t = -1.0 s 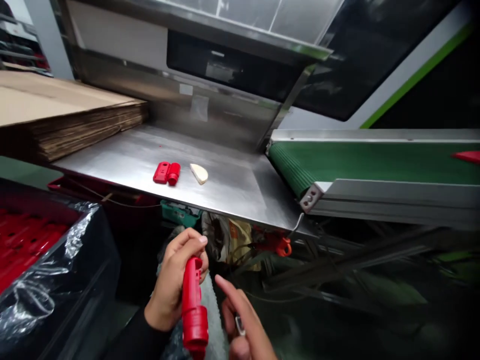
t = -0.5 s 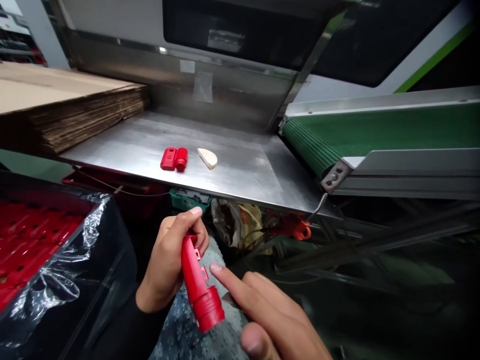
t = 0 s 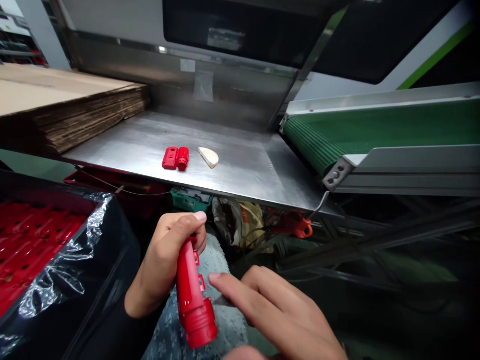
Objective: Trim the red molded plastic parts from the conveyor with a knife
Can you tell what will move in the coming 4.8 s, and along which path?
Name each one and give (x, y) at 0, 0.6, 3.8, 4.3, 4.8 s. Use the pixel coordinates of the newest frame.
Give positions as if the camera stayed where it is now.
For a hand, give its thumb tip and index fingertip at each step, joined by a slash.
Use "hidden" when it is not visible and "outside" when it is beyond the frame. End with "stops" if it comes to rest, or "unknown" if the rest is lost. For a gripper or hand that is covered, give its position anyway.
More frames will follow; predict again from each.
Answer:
red molded plastic part: (193, 295) (200, 274) (205, 288) (198, 263) (156, 237)
slim metal knife: (223, 300) (217, 284) hidden hidden (202, 259)
left hand: (203, 211)/(198, 252) (206, 242)/(208, 230) (217, 247)/(218, 239) (212, 237)/(203, 223) (175, 212)/(166, 200)
right hand: (220, 355)/(211, 276) (206, 338)/(213, 267) unknown

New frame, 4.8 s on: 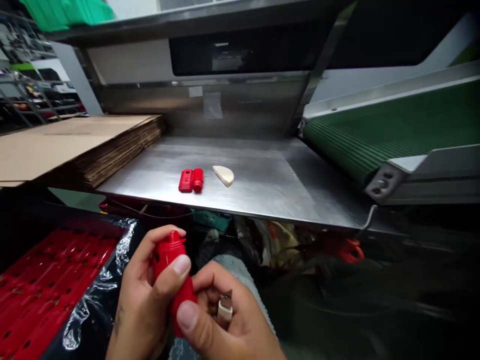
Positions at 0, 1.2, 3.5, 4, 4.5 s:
red molded plastic part: (174, 280) (210, 288) (191, 263) hidden hidden
slim metal knife: (224, 309) (249, 172) (265, 178) stops
orange air blow gun: (345, 249) (345, 249) (337, 334) (354, 257) (353, 254)
left hand: (192, 252)/(184, 234) (206, 267)/(200, 239) (179, 239)/(192, 227) unknown
right hand: (179, 335)/(187, 302) (252, 169)/(256, 159) (323, 317)/(313, 309) (345, 241)/(354, 239) (246, 176)/(249, 169)

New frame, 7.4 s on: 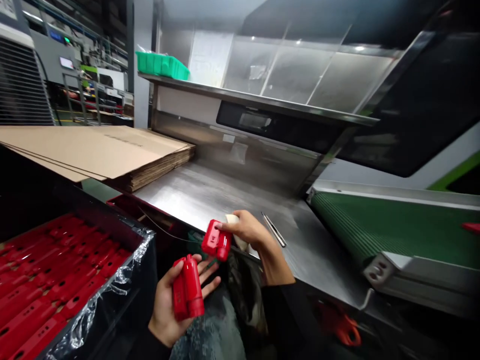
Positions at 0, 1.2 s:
red molded plastic part: (187, 290) (233, 349)
red molded plastic part: (217, 241) (234, 297)
left hand: (182, 260)/(198, 258) (234, 342)/(247, 331)
right hand: (222, 222)/(228, 226) (252, 294)/(245, 301)

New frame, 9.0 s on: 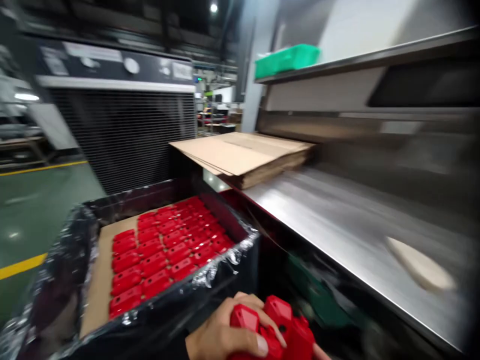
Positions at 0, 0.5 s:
red molded plastic part: (252, 335) (91, 264)
red molded plastic part: (289, 328) (166, 250)
left hand: (261, 349)/(275, 334) (111, 257)/(118, 236)

